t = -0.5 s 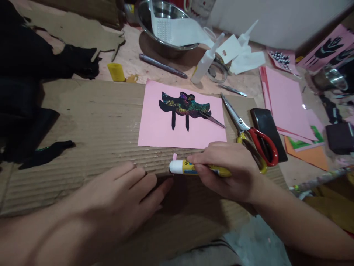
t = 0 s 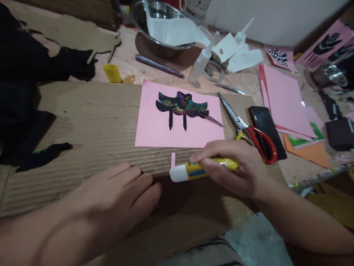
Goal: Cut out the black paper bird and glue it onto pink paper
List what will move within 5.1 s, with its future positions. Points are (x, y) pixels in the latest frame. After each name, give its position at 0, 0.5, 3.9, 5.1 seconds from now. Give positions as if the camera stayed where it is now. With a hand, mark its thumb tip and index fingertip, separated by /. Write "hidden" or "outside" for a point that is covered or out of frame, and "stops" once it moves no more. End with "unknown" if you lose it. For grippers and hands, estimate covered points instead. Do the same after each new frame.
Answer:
yellow glue stick: (204, 168) (199, 172) (206, 157) (190, 162)
small pink-and-black paper strip: (173, 161) (173, 161) hidden (172, 172)
right hand: (196, 161)/(192, 171) (193, 165)/(190, 175) (202, 148)/(192, 157) (185, 161)/(186, 156)

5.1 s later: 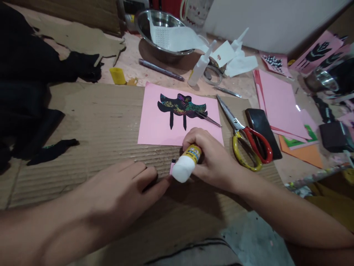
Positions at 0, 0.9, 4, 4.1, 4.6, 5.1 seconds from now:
yellow glue stick: (189, 159) (188, 149) (203, 184) (202, 183) (197, 180) (195, 166)
small pink-and-black paper strip: (172, 168) (172, 169) (173, 173) (173, 173) (171, 170) (170, 178)
left hand: (155, 179)/(162, 185) (142, 181)/(165, 180) (151, 180)/(162, 182) (151, 176)/(162, 179) (145, 175)/(170, 175) (157, 181)/(165, 179)
right hand: (185, 158)/(185, 153) (186, 148)/(185, 143) (196, 197)/(199, 190) (194, 196)/(197, 188) (189, 191)/(191, 185) (188, 163)/(188, 162)

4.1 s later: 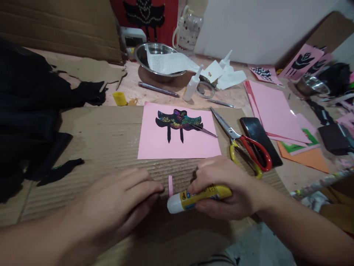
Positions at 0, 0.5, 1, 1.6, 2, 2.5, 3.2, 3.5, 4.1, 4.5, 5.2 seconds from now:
yellow glue stick: (199, 196) (195, 192) (193, 177) (191, 174) (214, 129) (193, 130) (197, 131) (199, 135) (200, 134) (196, 136) (195, 142)
yellow glue stick cap: (120, 99) (120, 99) (120, 99) (120, 99) (120, 99) (119, 98) (155, 88) (148, 91) (152, 100) (161, 123) (165, 128)
small pink-and-black paper strip: (170, 185) (170, 183) (170, 192) (170, 190) (162, 161) (90, 57) (147, 1) outside (147, 14) (171, 65) (183, 77)
left hand: (150, 191)/(161, 193) (145, 190)/(170, 189) (156, 196)/(165, 193) (145, 197)/(170, 190) (143, 174)/(157, 153) (127, 99)/(102, 60) (159, 94)/(139, 12) (150, 99)/(133, 3) (152, 105)/(143, 20) (158, 126)/(166, 62) (156, 130)/(183, 77)
right hand: (191, 210)/(193, 201) (187, 204)/(188, 199) (185, 175)/(185, 175) (186, 176)/(184, 174) (222, 138)/(203, 128) (215, 110)/(178, 133) (189, 141)/(192, 134) (207, 127)/(184, 134) (200, 134)/(187, 136) (200, 140)/(191, 139) (196, 152)/(187, 140)

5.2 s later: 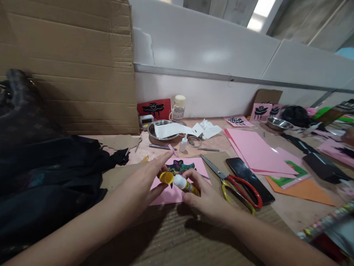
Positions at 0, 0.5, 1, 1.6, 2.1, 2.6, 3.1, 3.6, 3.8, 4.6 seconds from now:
yellow glue stick: (186, 185) (189, 183) (184, 185) (183, 186) (180, 197) (163, 164) (173, 138) (178, 140) stops
yellow glue stick cap: (166, 178) (167, 179) (168, 182) (171, 182) (175, 196) (155, 159) (172, 132) (179, 133) stops
small pink-and-black paper strip: (173, 151) (174, 152) (176, 154) (177, 155) (186, 175) (159, 140) (175, 122) (179, 123) (160, 121) hidden
left hand: (161, 180)/(173, 153) (162, 181)/(173, 152) (164, 185)/(174, 156) (165, 185)/(175, 156) (168, 198)/(187, 178) (155, 161)/(159, 140) (175, 135)/(175, 126) (181, 133)/(179, 126) (165, 139)/(161, 128) (155, 160)/(153, 152)
right hand: (182, 191)/(181, 184) (181, 187)/(183, 183) (183, 184)/(181, 187) (182, 184)/(180, 192) unknown

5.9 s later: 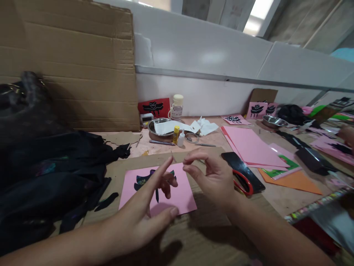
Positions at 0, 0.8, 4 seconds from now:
small pink-and-black paper strip: (173, 156) (171, 165) (169, 188)
left hand: (172, 204)/(169, 160) (174, 209)/(174, 171) unknown
right hand: (183, 166)/(184, 164) (175, 169)/(174, 170) (172, 195)/(172, 201)

